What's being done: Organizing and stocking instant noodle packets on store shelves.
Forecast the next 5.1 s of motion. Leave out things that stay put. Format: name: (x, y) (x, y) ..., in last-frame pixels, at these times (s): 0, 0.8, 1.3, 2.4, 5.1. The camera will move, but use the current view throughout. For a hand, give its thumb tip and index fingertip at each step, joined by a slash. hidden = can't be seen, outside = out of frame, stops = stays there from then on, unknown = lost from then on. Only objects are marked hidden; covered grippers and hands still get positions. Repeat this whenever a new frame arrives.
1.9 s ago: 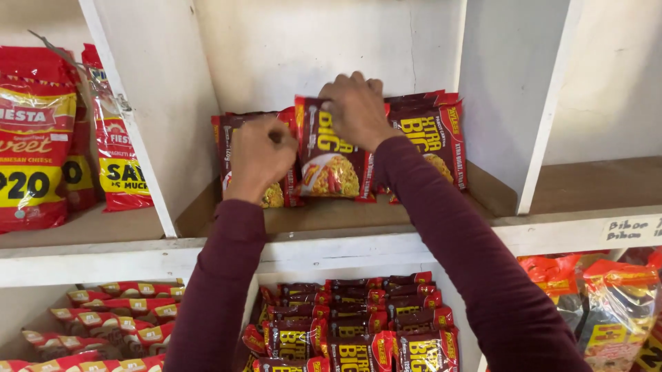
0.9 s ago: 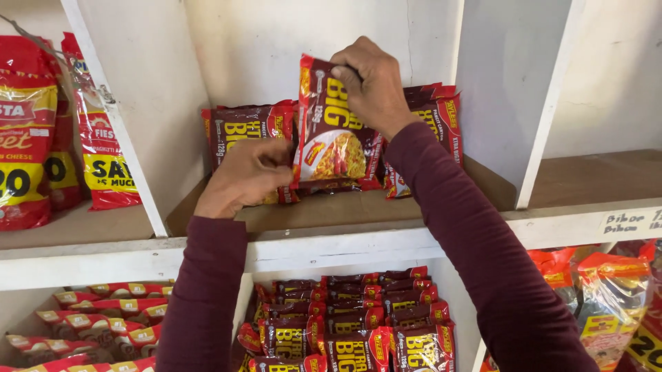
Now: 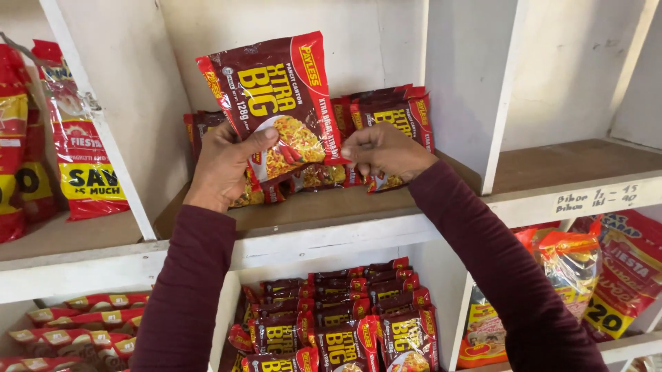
maroon Xtra Big noodle packet: (277, 109) (310, 138) (312, 145) (316, 155) (316, 155)
left hand: (274, 132)/(271, 117) (312, 147)/(305, 144) (315, 157)/(299, 149) (386, 207)/(362, 183) outside/(450, 363)
right hand: (343, 152)/(345, 158) (369, 108)/(374, 92) (364, 100)/(366, 101) (377, 113)/(380, 99) unknown

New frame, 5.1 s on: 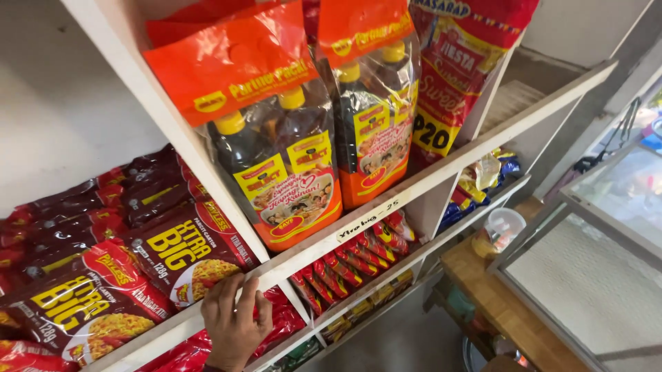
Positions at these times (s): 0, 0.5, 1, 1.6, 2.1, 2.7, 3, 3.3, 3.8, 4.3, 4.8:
maroon Xtra Big noodle packet: hidden hidden outside (241, 360) outside outside outside outside hidden hidden hidden
left hand: (256, 292)/(250, 276) (253, 295)/(244, 277) outside/(261, 338) outside/(203, 355) outside/(115, 359) outside unknown

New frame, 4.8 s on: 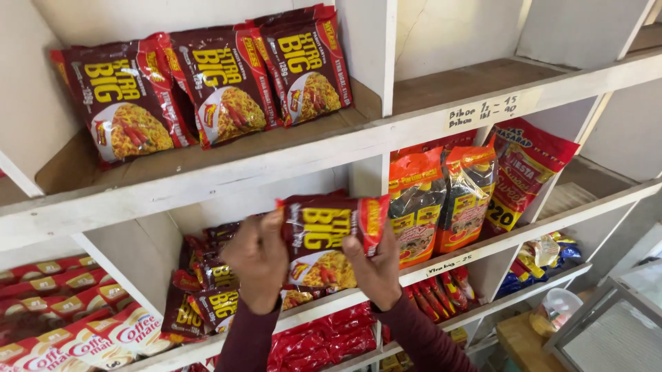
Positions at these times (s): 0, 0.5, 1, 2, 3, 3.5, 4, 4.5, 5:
maroon Xtra Big noodle packet: (329, 240) (326, 216) (292, 200) (295, 48) outside outside outside (321, 22) (315, 41)
left hand: (275, 219)/(278, 228) (339, 253)/(330, 231) (306, 234)/(297, 208) (292, 65)/(285, 71) (289, 97)/(289, 110) (290, 65)/(284, 80) (282, 62)/(279, 68) (184, 69)/(167, 83) (166, 59)/(161, 66)
right hand: (352, 234)/(354, 218) (396, 221)/(368, 211) (377, 204)/(368, 179) (337, 86)/(346, 58) (369, 42)/(373, 26) (377, 42)/(380, 21) (368, 47)/(373, 27) (335, 59)/(343, 45) (331, 70)/(341, 59)

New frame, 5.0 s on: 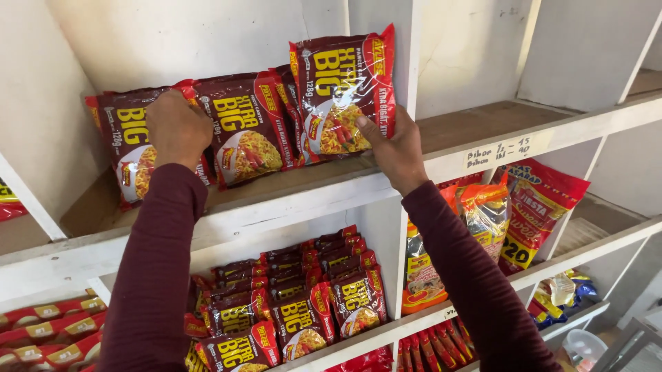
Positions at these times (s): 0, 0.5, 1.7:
maroon Xtra Big noodle packet: (344, 93) (337, 96) (330, 114)
left hand: (197, 109)/(192, 116) (321, 130)/(309, 118) (334, 157)/(312, 133)
right hand: (360, 119)/(368, 108) (373, 110)/(369, 104) (346, 161)/(364, 114)

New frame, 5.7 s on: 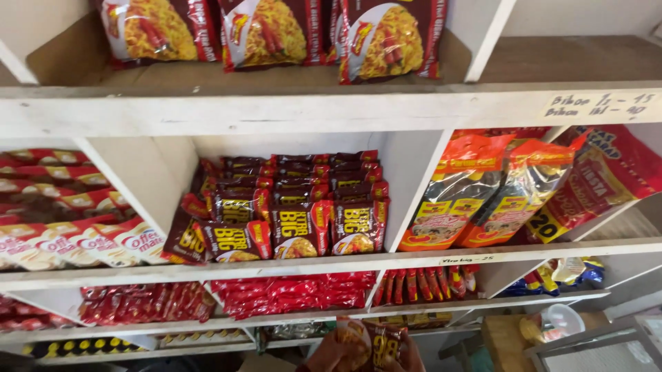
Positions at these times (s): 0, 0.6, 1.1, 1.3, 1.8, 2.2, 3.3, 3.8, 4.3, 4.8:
maroon Xtra Big noodle packet: (369, 345) (327, 300) (331, 301) (317, 303) (315, 294) (330, 287) (331, 297) (319, 288) (319, 304) (321, 299)
left hand: (362, 346)/(362, 333) (300, 284)/(311, 291) (290, 280)/(293, 308) (293, 274)/(290, 293) (296, 250)/(302, 256) (285, 279)/(284, 265) (338, 315)/(313, 269) (286, 281)/(293, 297) (319, 275)/(315, 268) (312, 268)/(312, 252)

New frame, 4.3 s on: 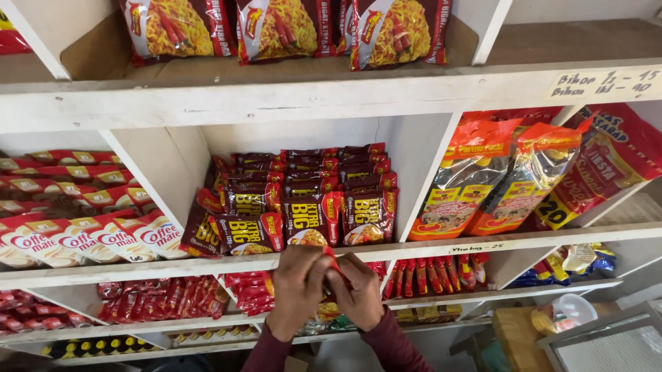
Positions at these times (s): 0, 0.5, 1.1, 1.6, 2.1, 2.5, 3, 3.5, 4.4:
maroon Xtra Big noodle packet: (327, 289) (329, 286) (335, 285) (355, 260) (315, 198) outside outside outside outside
left hand: (327, 261)/(323, 254) (320, 253)/(319, 240) (337, 238)/(314, 246) (337, 266)/(309, 221) (276, 212)/(264, 198) outside outside (248, 43)/outside (239, 50)/(222, 32)
right hand: (330, 273)/(331, 261) (365, 280)/(363, 290) (332, 280)/(342, 263) (396, 256)/(378, 264) (387, 179)/(379, 196) (337, 63)/(348, 41) (280, 58)/(303, 37) (285, 60)/(309, 54) (287, 57)/(312, 60)

